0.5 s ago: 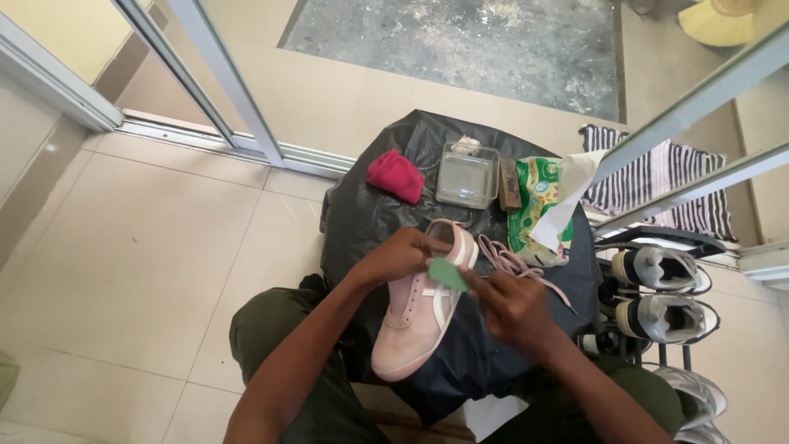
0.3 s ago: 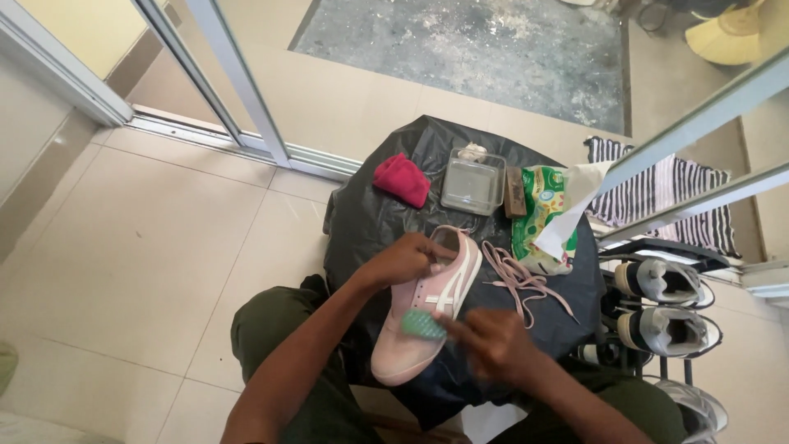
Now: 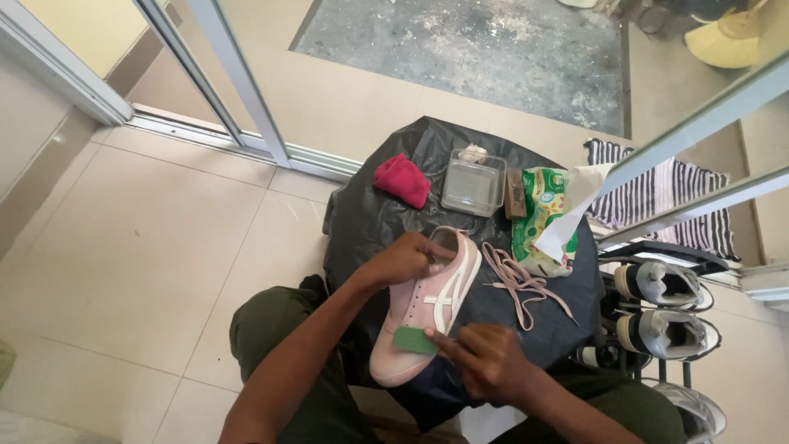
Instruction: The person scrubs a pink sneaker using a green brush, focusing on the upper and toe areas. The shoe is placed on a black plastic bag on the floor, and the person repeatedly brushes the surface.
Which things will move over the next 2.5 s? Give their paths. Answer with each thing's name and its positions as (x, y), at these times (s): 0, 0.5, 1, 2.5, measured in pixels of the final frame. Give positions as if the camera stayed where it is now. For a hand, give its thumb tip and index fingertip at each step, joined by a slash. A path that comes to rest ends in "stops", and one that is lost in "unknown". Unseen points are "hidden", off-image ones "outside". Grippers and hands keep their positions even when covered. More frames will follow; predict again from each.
green scrub brush: (423, 342) (444, 310) (456, 306) (477, 297)
right hand: (452, 349)/(428, 331) (476, 315)/(454, 300) (490, 315)/(467, 295) (495, 306)/(485, 286)

